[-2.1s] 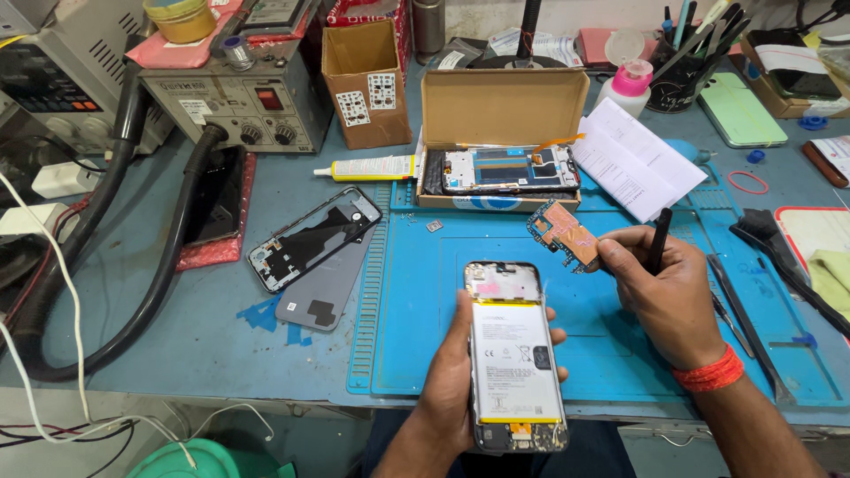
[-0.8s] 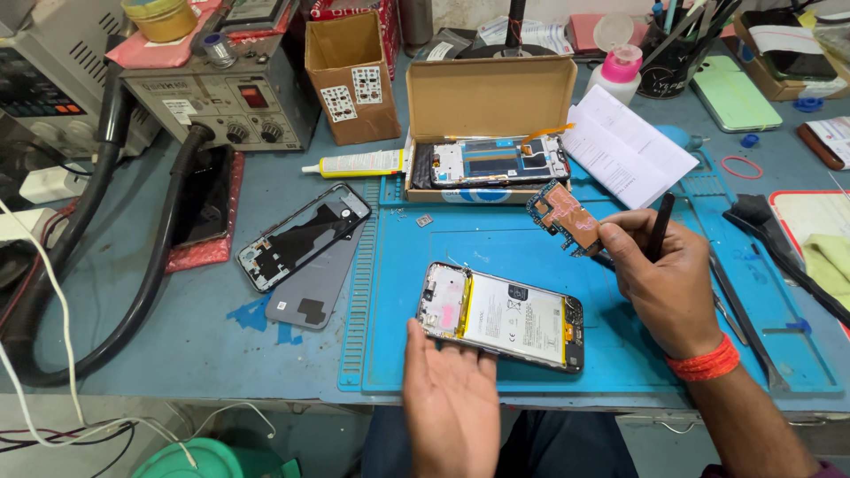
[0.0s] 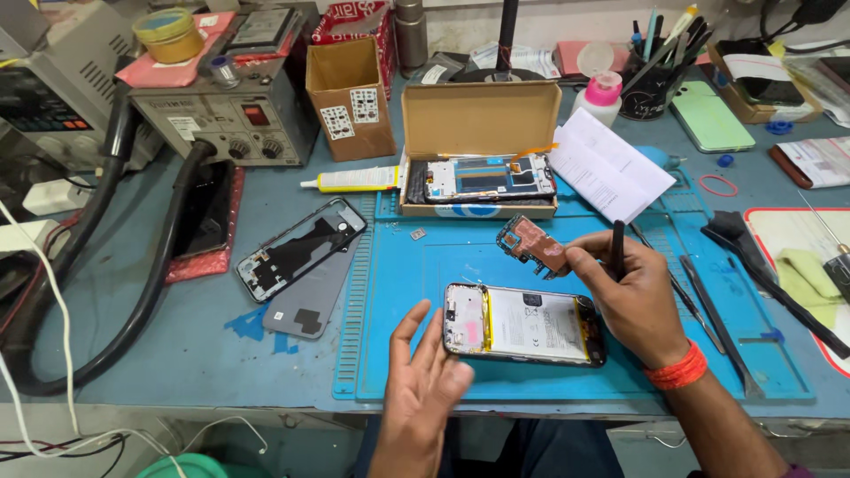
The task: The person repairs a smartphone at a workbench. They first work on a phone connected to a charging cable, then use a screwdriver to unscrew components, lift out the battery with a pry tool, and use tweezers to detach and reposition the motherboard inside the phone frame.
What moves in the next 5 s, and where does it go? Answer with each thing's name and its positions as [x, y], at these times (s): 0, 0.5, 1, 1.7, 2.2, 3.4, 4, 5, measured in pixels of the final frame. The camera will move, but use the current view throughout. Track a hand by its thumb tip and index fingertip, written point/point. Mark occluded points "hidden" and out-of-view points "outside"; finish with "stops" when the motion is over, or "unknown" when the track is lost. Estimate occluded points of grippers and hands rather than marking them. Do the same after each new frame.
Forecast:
motherboard with copper shielding: [535, 247] [518, 264] [513, 267] [500, 277] [501, 279] [496, 285] [495, 285] [493, 293]
black-handled screwdriver: [618, 258] [616, 271] [615, 286] stops
left hand: [461, 369]/[428, 305] [477, 406]/[438, 316] [470, 308]/[453, 268] [477, 295]/[463, 273] [465, 300]/[461, 287] [460, 308]/[467, 289] [460, 308]/[466, 289] [453, 304]/[458, 265]
right hand: [574, 255]/[567, 255] [555, 268]/[555, 266] [548, 269]/[552, 262] [538, 291]/[540, 276] [537, 308]/[541, 288] [538, 309]/[540, 288] [537, 308]/[541, 288] [525, 326]/[531, 259]

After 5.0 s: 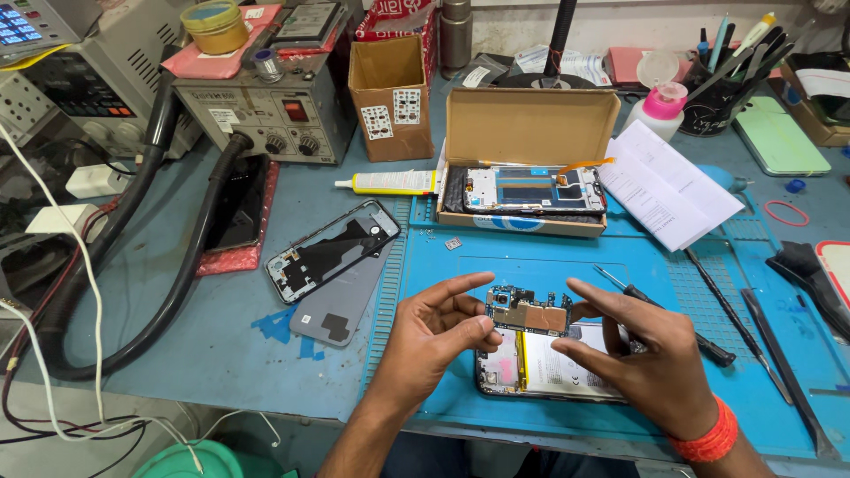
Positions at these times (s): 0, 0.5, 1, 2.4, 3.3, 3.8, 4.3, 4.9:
left hand: [486, 319]/[492, 278] [494, 335]/[501, 286] [500, 341]/[501, 286] [498, 340]/[499, 287] [506, 346]/[505, 288] stops
right hand: [560, 349]/[572, 278] [561, 350]/[565, 285] [557, 351]/[560, 287] [555, 350]/[559, 286] [562, 350]/[567, 285] [563, 354]/[567, 285] [561, 357]/[550, 324] [561, 355]/[552, 323]

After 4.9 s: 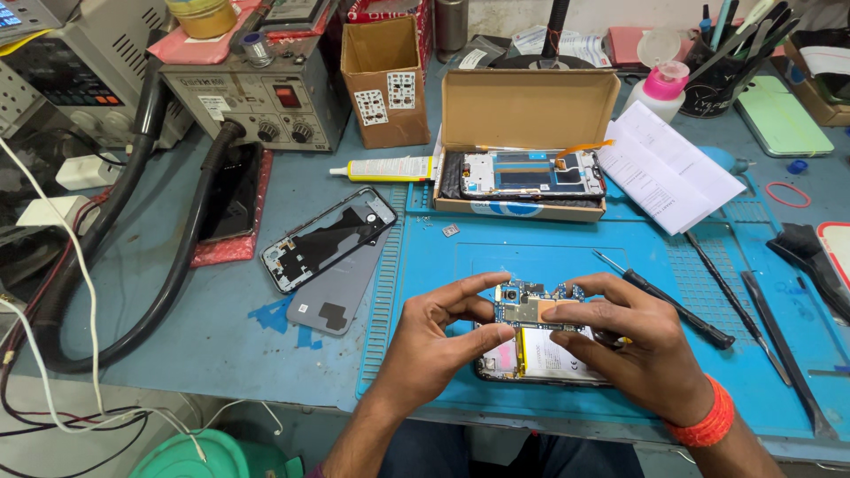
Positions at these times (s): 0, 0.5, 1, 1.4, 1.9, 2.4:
motherboard with copper shielding: [538, 305] [539, 302] [538, 302] [529, 348] [520, 352] [520, 352]
left hand: [509, 337]/[507, 279] [509, 335]/[510, 279] [507, 332]/[507, 279] [495, 316]/[504, 288] [495, 313]/[504, 291] [520, 410]/[502, 316]

